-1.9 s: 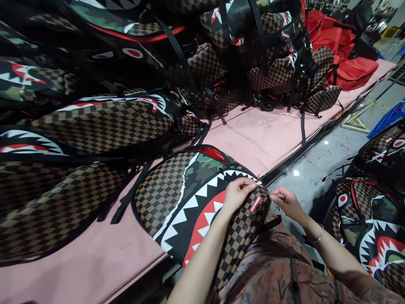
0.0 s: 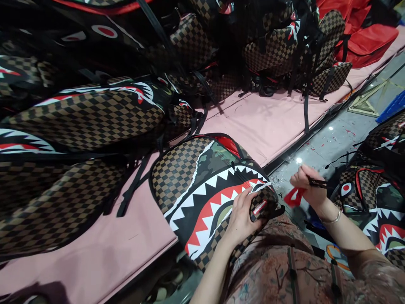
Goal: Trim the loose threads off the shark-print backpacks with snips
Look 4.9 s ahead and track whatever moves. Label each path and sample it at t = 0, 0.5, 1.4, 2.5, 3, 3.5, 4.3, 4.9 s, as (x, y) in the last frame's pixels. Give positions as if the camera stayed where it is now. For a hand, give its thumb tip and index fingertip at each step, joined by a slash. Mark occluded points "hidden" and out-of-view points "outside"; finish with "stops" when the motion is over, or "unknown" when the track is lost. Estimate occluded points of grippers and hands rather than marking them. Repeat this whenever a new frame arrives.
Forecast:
checkered shark-print backpack: (212, 196) (215, 196) (218, 197) (214, 201) (212, 203) (211, 204) (210, 206) (214, 207)
black thread snips with red ribbon: (315, 182) (286, 192) (285, 190) (269, 199) (264, 208) (272, 222) (267, 222) (287, 191)
left hand: (260, 220)/(258, 194) (267, 200)/(268, 199) (247, 206)/(247, 211) (250, 211)/(253, 217) (249, 213)/(252, 218) (247, 211)/(250, 219) (247, 212)/(251, 219) (270, 211)/(270, 202)
right hand: (296, 165)/(302, 183) (285, 195)/(284, 194) (282, 196)/(280, 192) (271, 198)/(270, 197) (267, 207)/(268, 206) (271, 227)/(272, 221) (267, 227)/(268, 222) (289, 196)/(285, 193)

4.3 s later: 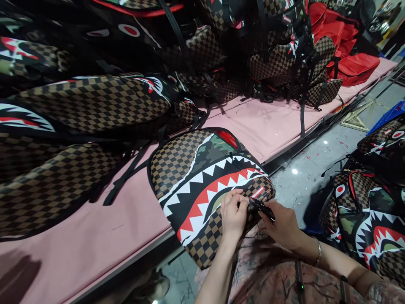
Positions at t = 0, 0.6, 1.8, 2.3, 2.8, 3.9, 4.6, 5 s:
checkered shark-print backpack: (207, 191) (212, 189) (212, 192) (211, 183) (211, 186) (187, 199) (188, 194) (185, 195)
black thread snips with red ribbon: (263, 209) (283, 182) (284, 184) (283, 170) (227, 211) (191, 241) (188, 242) (183, 244)
left hand: (244, 198)/(247, 205) (266, 196)/(267, 188) (255, 232)/(256, 234) (229, 226)/(210, 210) (246, 254)/(251, 244) (158, 271)/(132, 270) (163, 267)/(142, 263) (160, 269)/(140, 263)
right hand: (263, 212)/(263, 209) (285, 185)/(281, 185) (280, 183)/(276, 186) (278, 168)/(271, 171) (232, 210)/(219, 214) (191, 249)/(187, 245) (188, 247)/(185, 242) (184, 249)/(185, 244)

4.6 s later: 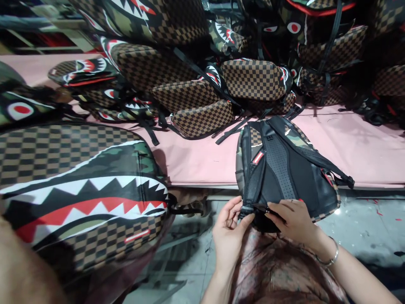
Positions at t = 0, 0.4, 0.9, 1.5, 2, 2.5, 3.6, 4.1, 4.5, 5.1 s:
checkered shark-print backpack: (285, 173) (283, 172) (280, 169) (275, 169) (283, 181) (290, 185) (292, 189) stops
black thread snips with red ribbon: (269, 210) (266, 209) (263, 206) (253, 179) (270, 183) (270, 208) (269, 210) (272, 210) (276, 206) (276, 226)
left hand: (251, 214)/(239, 199) (249, 214)/(238, 198) (247, 215)/(237, 197) (244, 212)/(238, 196) (258, 212)/(261, 206) (250, 214)/(252, 210) (256, 219)/(255, 217) (258, 216)/(259, 214) (255, 215)/(257, 214) (265, 219)/(264, 218)
right hand: (269, 215)/(266, 208) (267, 214)/(265, 209) (255, 211)/(254, 206) (241, 185)/(249, 188) (266, 185)/(271, 185) (279, 210)/(273, 206) (273, 210)/(269, 210) (275, 211)/(272, 209) (282, 207)/(279, 208) (273, 215)/(265, 220)

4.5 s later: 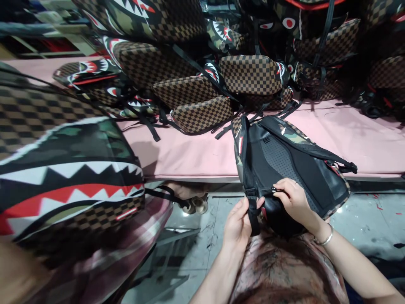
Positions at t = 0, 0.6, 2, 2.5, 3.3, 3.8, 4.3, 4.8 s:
black thread snips with red ribbon: (271, 190) (271, 207) (280, 190) (282, 188) (301, 174) (301, 186) (280, 213) (284, 210)
left hand: (250, 198)/(252, 198) (260, 200)/(259, 200) (247, 199)/(247, 202) (261, 208)/(256, 200) unknown
right hand: (277, 191)/(274, 192) (267, 197)/(260, 202) (264, 192)/(272, 194) (268, 192)/(273, 193) (288, 175)/(291, 180) (295, 189)/(301, 181) (283, 217)/(277, 212) (288, 215)/(283, 211)

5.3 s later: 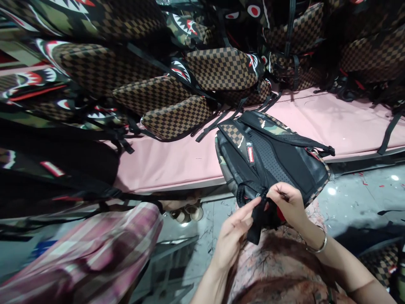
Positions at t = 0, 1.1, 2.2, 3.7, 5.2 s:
black thread snips with red ribbon: (280, 197) (269, 196) (271, 199) (269, 189) (256, 198)
left hand: (253, 219)/(259, 200) (248, 207)/(251, 210) (250, 211)/(255, 207) (260, 206)/(255, 201) (239, 200)/(237, 203)
right hand: (271, 196)/(267, 204) (276, 200)/(272, 191) (274, 199)/(271, 200) (261, 191)/(263, 190) (244, 196)/(255, 204)

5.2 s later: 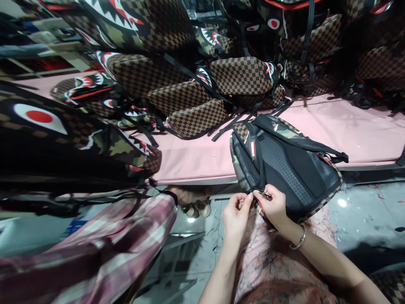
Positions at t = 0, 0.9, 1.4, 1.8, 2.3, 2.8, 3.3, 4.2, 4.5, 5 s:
black thread snips with red ribbon: (266, 196) (272, 183) (269, 195) (270, 195) (273, 189) (275, 186) (275, 201) (274, 189) (277, 192) (268, 198)
right hand: (255, 193)/(266, 202) (264, 182)/(271, 192) (259, 192)/(268, 202) (261, 190)/(269, 200) (263, 188)/(270, 199) (266, 189)/(270, 194) (274, 202)/(275, 206) (276, 187)/(275, 194) (273, 192)/(271, 192) (270, 202)/(268, 196)

